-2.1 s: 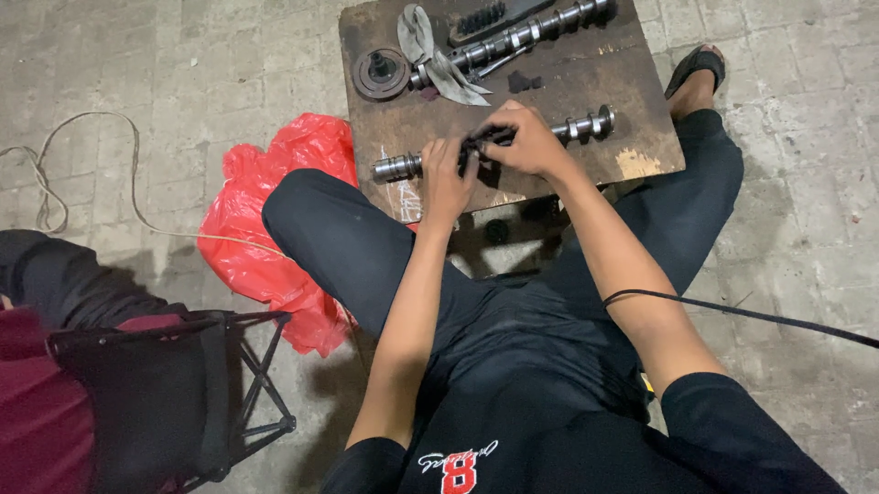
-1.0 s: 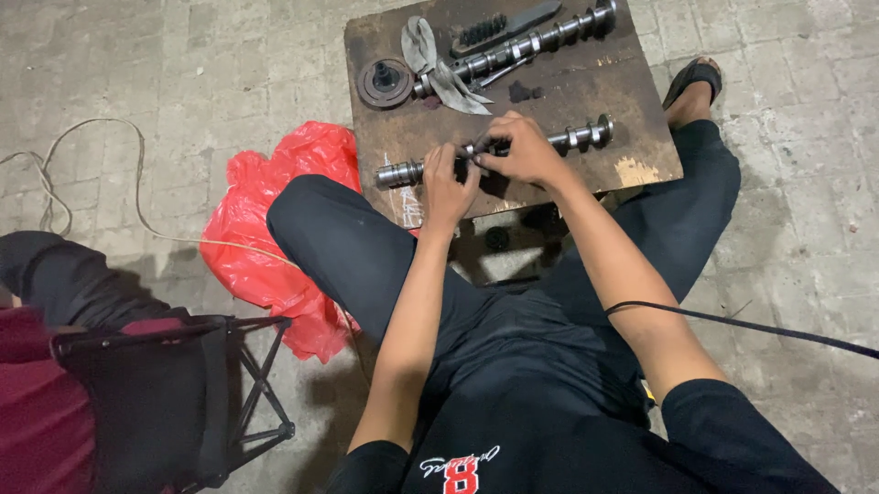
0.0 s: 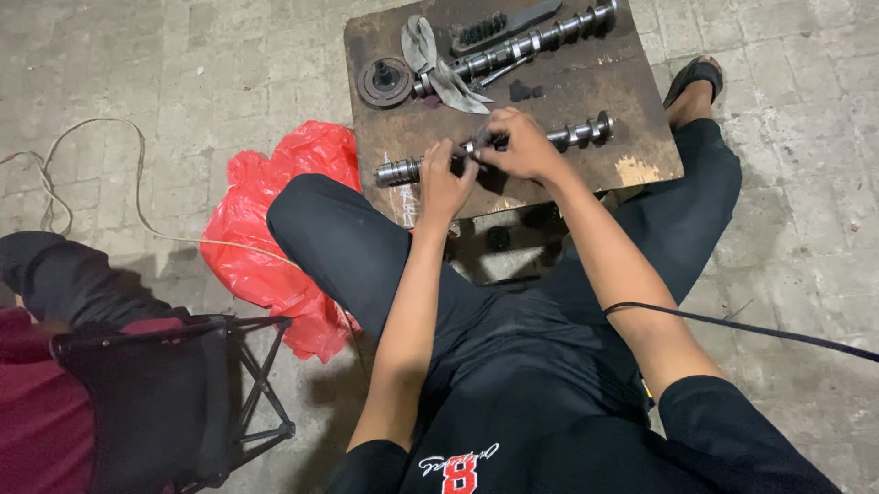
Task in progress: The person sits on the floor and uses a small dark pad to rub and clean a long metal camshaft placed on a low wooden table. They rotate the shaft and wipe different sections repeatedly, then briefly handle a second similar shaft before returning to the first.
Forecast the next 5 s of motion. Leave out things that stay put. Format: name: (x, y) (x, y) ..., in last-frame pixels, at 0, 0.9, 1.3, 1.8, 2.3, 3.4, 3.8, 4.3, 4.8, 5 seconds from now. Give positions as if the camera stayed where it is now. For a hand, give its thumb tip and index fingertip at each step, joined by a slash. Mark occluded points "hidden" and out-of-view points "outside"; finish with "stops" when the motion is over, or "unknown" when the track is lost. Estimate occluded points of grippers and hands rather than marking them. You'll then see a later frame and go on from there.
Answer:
small dark scouring pad: (475, 145) (477, 143) (476, 143) (479, 144) (478, 153) (481, 143) (481, 149) (485, 140) (490, 115) (492, 117)
left hand: (468, 160)/(462, 158) (469, 161)/(465, 156) (468, 156)/(464, 153) (465, 159)/(466, 154) (466, 167)/(465, 164) (473, 154)/(468, 150) (471, 163)/(467, 161) (478, 160)/(461, 131) (463, 166)/(463, 155) (461, 171)/(461, 158)
right hand: (478, 154)/(489, 148) (481, 155)/(496, 150) (481, 154)/(490, 148) (479, 157)/(493, 150) (480, 166)/(488, 155) (482, 152)/(488, 147) (482, 158)/(490, 151) (484, 146)/(490, 144) (490, 121)/(493, 123) (493, 123)/(497, 124)

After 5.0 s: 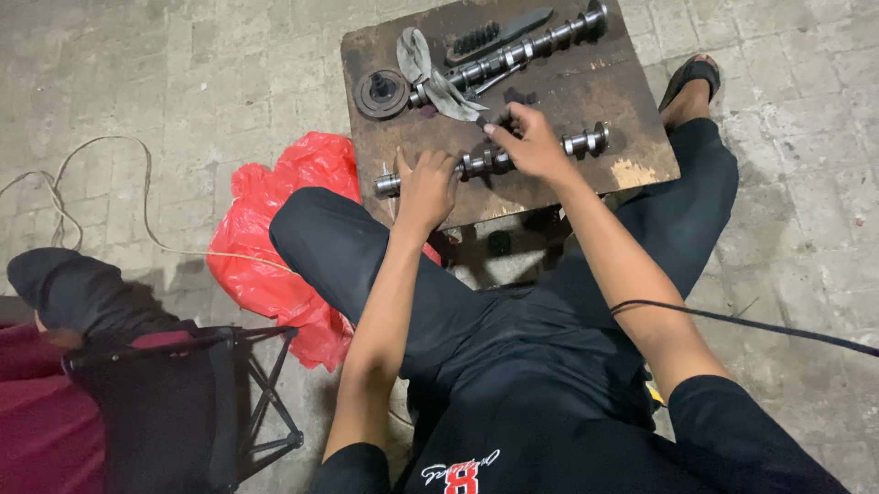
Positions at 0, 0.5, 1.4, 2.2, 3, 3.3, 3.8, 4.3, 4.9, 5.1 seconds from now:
small dark scouring pad: (488, 123) (505, 130) (469, 156) (466, 158) (463, 160) (464, 151) (477, 144) (483, 138) (473, 149) (458, 152)
left hand: (458, 178)/(458, 165) (456, 171)/(454, 160) (455, 174)/(455, 166) (452, 174)/(452, 168) (455, 171)/(453, 165) (458, 174)/(455, 164) (455, 173)/(449, 170) (440, 164)/(441, 163) (428, 162)/(431, 166) (427, 163)/(437, 161)
right hand: (489, 130)/(492, 130) (512, 136)/(520, 136) (474, 181)/(483, 169) (470, 172)/(477, 164) (466, 174)/(474, 166) (466, 158)/(472, 153) (478, 145)/(477, 141) (485, 140)/(486, 135) (476, 154)/(480, 150) (459, 162)/(468, 155)

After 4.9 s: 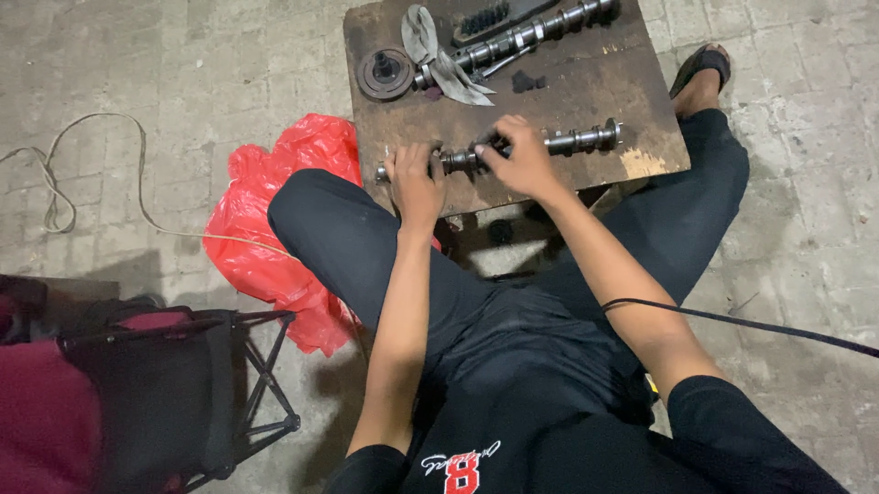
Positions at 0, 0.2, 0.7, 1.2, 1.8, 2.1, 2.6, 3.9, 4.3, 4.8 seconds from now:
small dark scouring pad: (481, 144) (464, 147) (456, 149) (458, 145) (457, 147) (458, 153) (459, 154) (459, 148) (459, 149) (453, 153)
left hand: (433, 157)/(437, 161) (433, 157)/(443, 155) (431, 158)/(439, 157) (435, 159)/(438, 164) (435, 159)/(440, 163) (435, 158)/(440, 164) (435, 153)/(438, 152) (456, 159)/(438, 164) (456, 159)/(444, 159) (456, 167)/(444, 167)
right hand: (484, 150)/(487, 145) (466, 157)/(475, 150) (463, 156)/(466, 154) (460, 150)/(466, 149) (461, 154)/(461, 150) (457, 162)/(461, 153) (459, 164)/(466, 158) (464, 154)/(475, 154) (459, 157)/(469, 153) (459, 161)/(463, 155)

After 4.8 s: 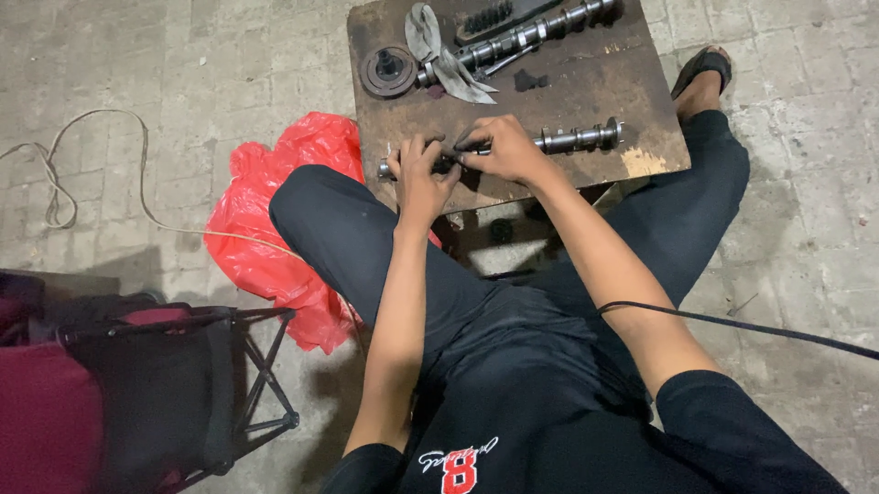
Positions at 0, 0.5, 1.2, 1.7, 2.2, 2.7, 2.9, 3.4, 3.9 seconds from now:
left hand: (458, 164)/(446, 164) (452, 172)/(442, 160) (454, 174)/(443, 157) (453, 172)/(442, 156) (454, 173)/(443, 158) (454, 171)/(443, 159) (457, 171)/(445, 156) (458, 146)/(455, 137) (451, 145)/(452, 149)
right hand: (461, 158)/(465, 152) (460, 165)/(464, 154) (459, 157)/(458, 150) (460, 159)/(456, 151) (460, 160)/(458, 151) (465, 149)/(463, 150) (462, 147)/(467, 153) (468, 134)/(482, 153) (465, 158)/(467, 151)

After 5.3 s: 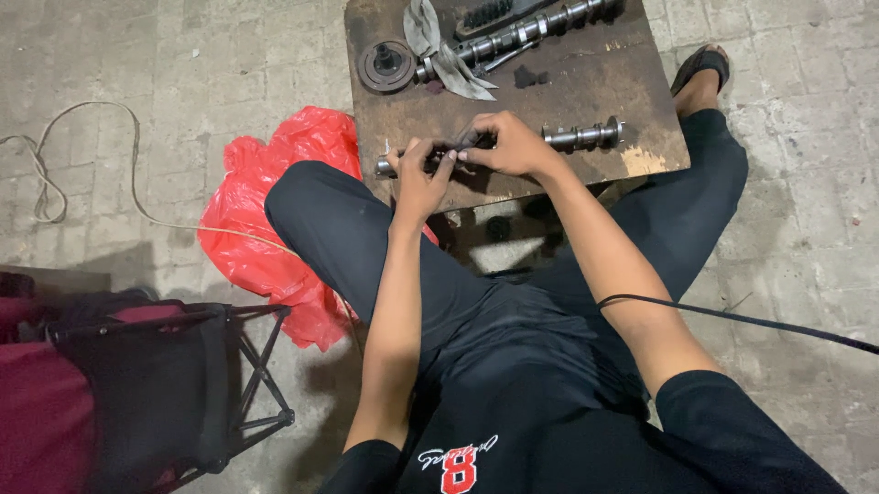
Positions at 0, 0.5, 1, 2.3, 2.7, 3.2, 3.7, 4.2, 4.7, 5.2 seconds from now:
right hand: (463, 158)/(466, 154) (466, 153)/(469, 155) (465, 152)/(466, 150) (465, 155)/(467, 148) (462, 150)/(467, 149) (464, 152)/(466, 147) (465, 149)/(465, 145) (464, 149)/(462, 143) (465, 124)/(470, 129) (467, 128)/(472, 132)

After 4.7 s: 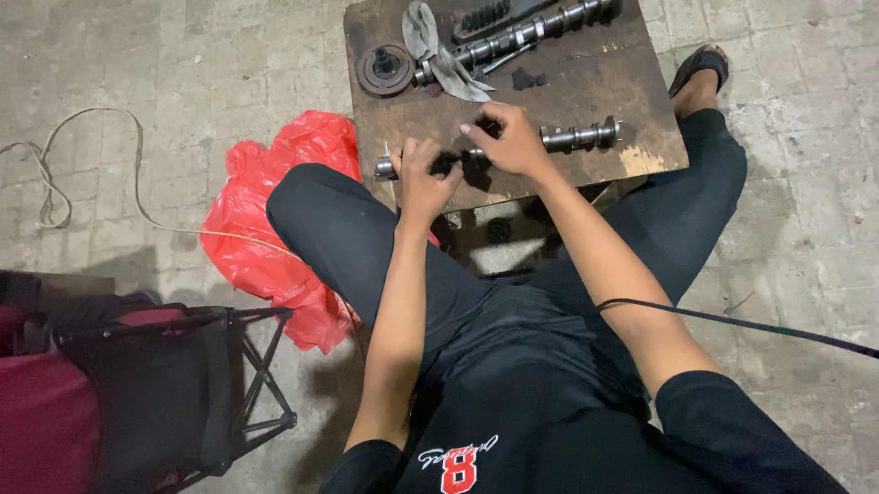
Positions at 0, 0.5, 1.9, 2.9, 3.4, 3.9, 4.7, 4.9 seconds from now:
left hand: (459, 164)/(456, 157) (456, 156)/(454, 139) (453, 160)/(448, 132) (447, 161)/(436, 140) (448, 159)/(443, 136) (448, 157)/(443, 128) (449, 152)/(459, 120) (445, 151)/(462, 115)
right hand: (464, 127)/(470, 131) (467, 130)/(472, 134) (470, 152)/(469, 148) (454, 154)/(468, 141) (459, 149)/(464, 143) (456, 139)/(466, 134) (451, 139)/(456, 133) (456, 151)/(467, 140)

